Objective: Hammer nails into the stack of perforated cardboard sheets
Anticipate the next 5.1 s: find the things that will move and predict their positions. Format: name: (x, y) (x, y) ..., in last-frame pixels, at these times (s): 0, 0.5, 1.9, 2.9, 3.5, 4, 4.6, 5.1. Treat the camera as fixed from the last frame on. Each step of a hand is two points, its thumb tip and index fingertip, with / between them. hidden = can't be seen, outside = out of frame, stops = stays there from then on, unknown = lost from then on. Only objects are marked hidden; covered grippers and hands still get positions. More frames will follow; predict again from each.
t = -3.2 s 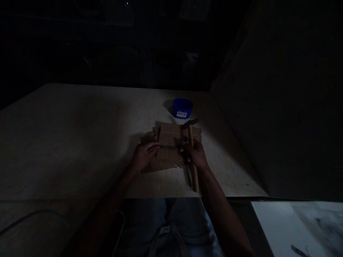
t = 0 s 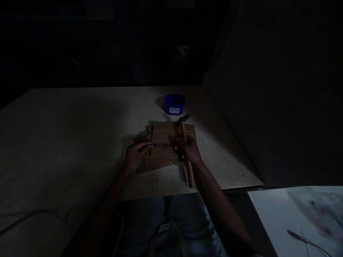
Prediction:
wooden-handled hammer: (186, 145) (186, 145) (169, 166) (175, 165) (174, 164) (190, 169) (221, 180) (241, 185)
bunch of small dark nails: (161, 145) (162, 146) hidden hidden hidden (202, 137) stops
left hand: (151, 145)/(152, 144) (151, 147)/(154, 146) (152, 150)/(153, 142) (154, 147)/(157, 146) (153, 148)/(157, 146) (154, 148)/(155, 143) (143, 148)/(135, 141) (169, 141)/(164, 134)

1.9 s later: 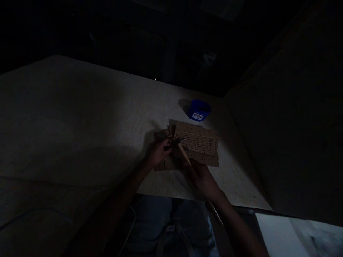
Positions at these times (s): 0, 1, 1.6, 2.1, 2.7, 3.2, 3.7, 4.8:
wooden-handled hammer: (192, 169) (199, 170) (199, 169) (212, 177) (238, 195) (256, 205) (257, 216) hidden
left hand: (171, 148)/(173, 141) (175, 147)/(178, 146) (173, 147)/(177, 146) (175, 147)/(176, 142) (163, 145)/(156, 136) (188, 144)/(184, 135) (204, 150)/(200, 140) (215, 198)/(207, 194)
right hand: (185, 162)/(181, 166) (193, 164)/(187, 167) (193, 165)/(188, 169) (210, 169)/(205, 173) (241, 185)/(229, 184) (257, 196)/(246, 186) (260, 211)/(246, 198) unknown

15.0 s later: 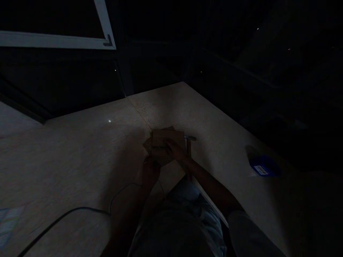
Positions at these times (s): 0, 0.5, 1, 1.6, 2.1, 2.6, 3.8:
torn brown cardboard sheet: (161, 156) (149, 145) (149, 145) (149, 145) (149, 145) hidden hidden
left hand: (157, 163)/(157, 155) (164, 161)/(167, 153) (164, 161)/(164, 152) (165, 159)/(165, 151) (165, 159)/(165, 153) (164, 159)/(164, 154) (163, 162)/(164, 156)
right hand: (168, 149)/(163, 142) (161, 150)/(159, 148) (165, 149)/(160, 149) (163, 149)/(158, 146) (191, 135)/(189, 134) unknown

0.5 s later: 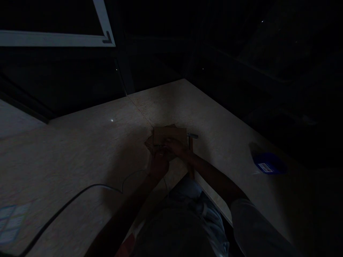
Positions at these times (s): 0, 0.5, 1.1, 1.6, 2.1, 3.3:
right hand: (162, 148)/(161, 146) (166, 147)/(161, 147) (164, 147)/(159, 144) (193, 133)/(191, 132) unknown

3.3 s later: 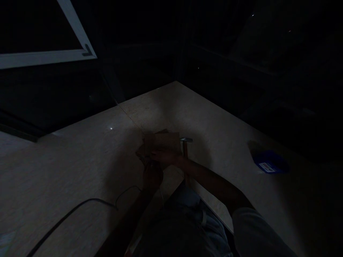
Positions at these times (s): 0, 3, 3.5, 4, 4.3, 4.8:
perforated cardboard sheet: (160, 145) (155, 150) (155, 153) (153, 161) (138, 172) (105, 170)
torn brown cardboard sheet: hidden hidden hidden (159, 138) (162, 145) (156, 155)
right hand: (155, 157)/(151, 158) (174, 143)/(171, 136) (170, 143)/(167, 139) (169, 152)/(167, 144) (170, 153)/(169, 147) (169, 152)/(167, 148)

